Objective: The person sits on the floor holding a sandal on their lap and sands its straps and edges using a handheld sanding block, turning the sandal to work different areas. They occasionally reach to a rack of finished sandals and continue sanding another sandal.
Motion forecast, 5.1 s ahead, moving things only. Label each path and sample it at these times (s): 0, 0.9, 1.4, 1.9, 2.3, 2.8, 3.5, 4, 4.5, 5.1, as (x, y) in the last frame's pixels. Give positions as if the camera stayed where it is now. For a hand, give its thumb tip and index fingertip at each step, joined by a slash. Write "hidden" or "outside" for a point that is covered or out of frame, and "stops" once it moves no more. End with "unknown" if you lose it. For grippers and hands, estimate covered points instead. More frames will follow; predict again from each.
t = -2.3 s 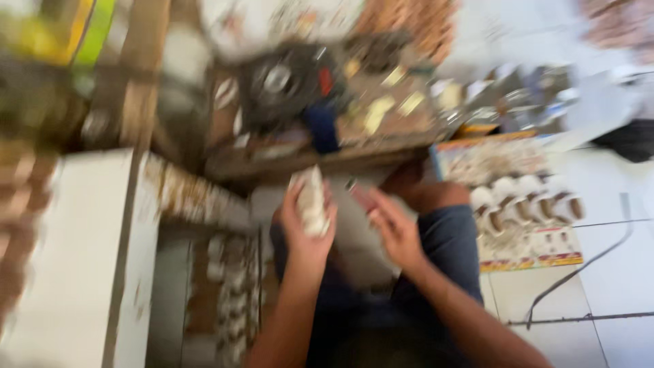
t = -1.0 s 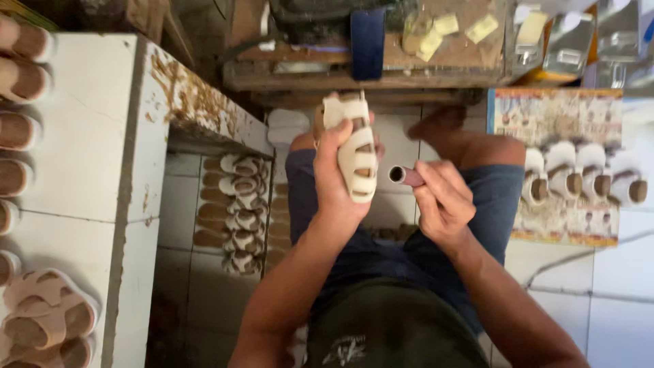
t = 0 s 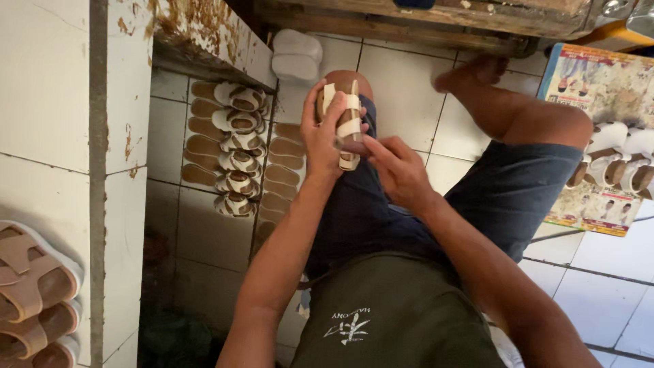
reddish-brown tubular sanding tool: (356, 146) (380, 147) (382, 127) (351, 137) (355, 134) (385, 116) (366, 114) (370, 125) (404, 117) (424, 155)
cream strapped sandal with brown insole: (343, 125) (343, 128) (344, 132) (347, 133) (347, 133) (348, 135) (344, 138) (340, 135) (344, 134) (373, 125)
left hand: (339, 97)/(328, 79) (336, 97)/(328, 82) (339, 101)/(336, 85) (344, 105)/(340, 86) (345, 100)/(343, 84) (350, 105)/(345, 86) (344, 107)/(340, 87) (338, 104)/(335, 88) (347, 114)/(346, 89) (344, 143)/(333, 106)
right hand: (380, 161)/(374, 140) (386, 153)/(378, 136) (388, 139)/(381, 119) (378, 146)/(369, 125) (383, 145)/(375, 123) (387, 127)/(378, 109) (387, 130)/(384, 108) (379, 132)/(377, 109) (400, 135)/(395, 114) (393, 161)/(411, 138)

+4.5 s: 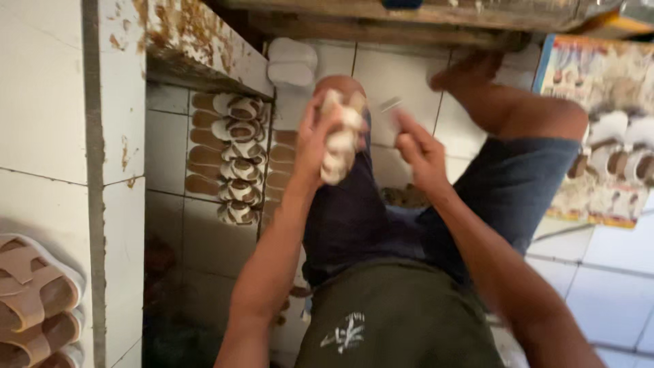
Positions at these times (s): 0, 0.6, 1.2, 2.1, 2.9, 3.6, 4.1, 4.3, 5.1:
reddish-brown tubular sanding tool: (399, 117) (419, 154) (496, 167) (613, 187) outside (560, 143) (451, 131) (410, 140) (353, 154)
cream strapped sandal with brown insole: (341, 137) (369, 127) hidden hidden (521, 148) hidden hidden hidden hidden
cream strapped sandal with brown insole: hidden hidden hidden outside outside (596, 131) (336, 139) (331, 134) (342, 129)
left hand: (341, 116)/(339, 93) (336, 145)/(324, 109) (223, 180)/(220, 185) (233, 130)/(230, 130) (201, 130)/(199, 129) (467, 127)/(459, 97) (312, 112)/(334, 95) (315, 113)/(338, 106) (338, 108)/(344, 96)
right hand: (395, 135)/(390, 115) (389, 161)/(405, 137) (559, 160)/(553, 164) (583, 191)/(590, 187) outside (612, 166)/(615, 170) (457, 150)/(439, 137) (424, 161)/(420, 139) (380, 167)/(372, 147)

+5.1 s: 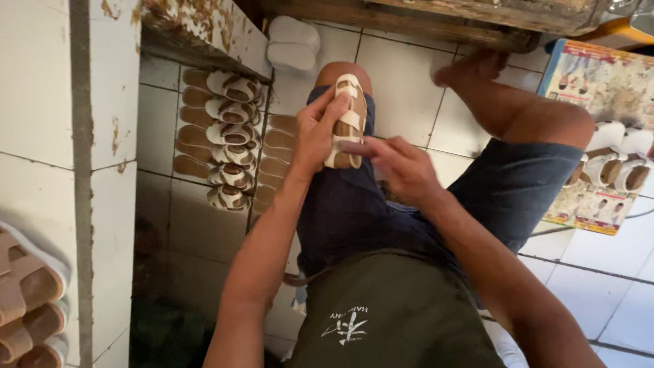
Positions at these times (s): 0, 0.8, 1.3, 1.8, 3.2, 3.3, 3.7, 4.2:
reddish-brown tubular sanding tool: (356, 148) (378, 150) (391, 141) (371, 109) (372, 143) (384, 124) (406, 127) (377, 117)
left hand: (343, 98)/(349, 86) (344, 99)/(349, 85) (348, 103)/(350, 88) (344, 99)/(350, 93) (326, 94)/(342, 93) (326, 98)/(344, 101) (344, 124)/(336, 88) (353, 138)/(359, 101)
right hand: (382, 163)/(376, 142) (391, 161)/(384, 140) (401, 149)/(397, 128) (391, 137)/(390, 116) (377, 154)/(374, 133) (392, 140)/(391, 118) (410, 142)/(406, 125) (390, 129)/(386, 108)

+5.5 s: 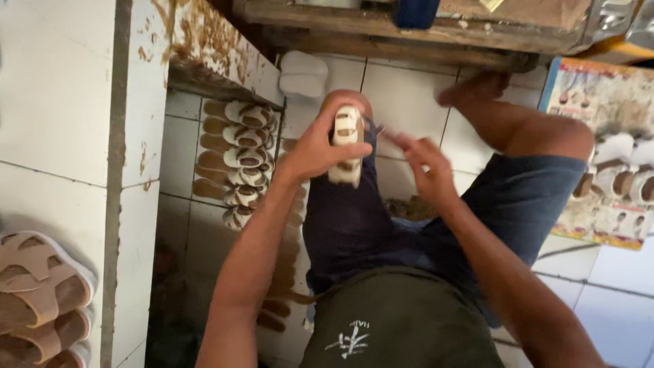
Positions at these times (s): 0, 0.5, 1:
reddish-brown tubular sanding tool: (395, 139) (394, 134) (361, 140)
cream strapped sandal with brown insole: (346, 144) (352, 138) (358, 135)
right hand: (400, 149)/(393, 129) (403, 143)/(400, 120) (387, 154)/(383, 135)

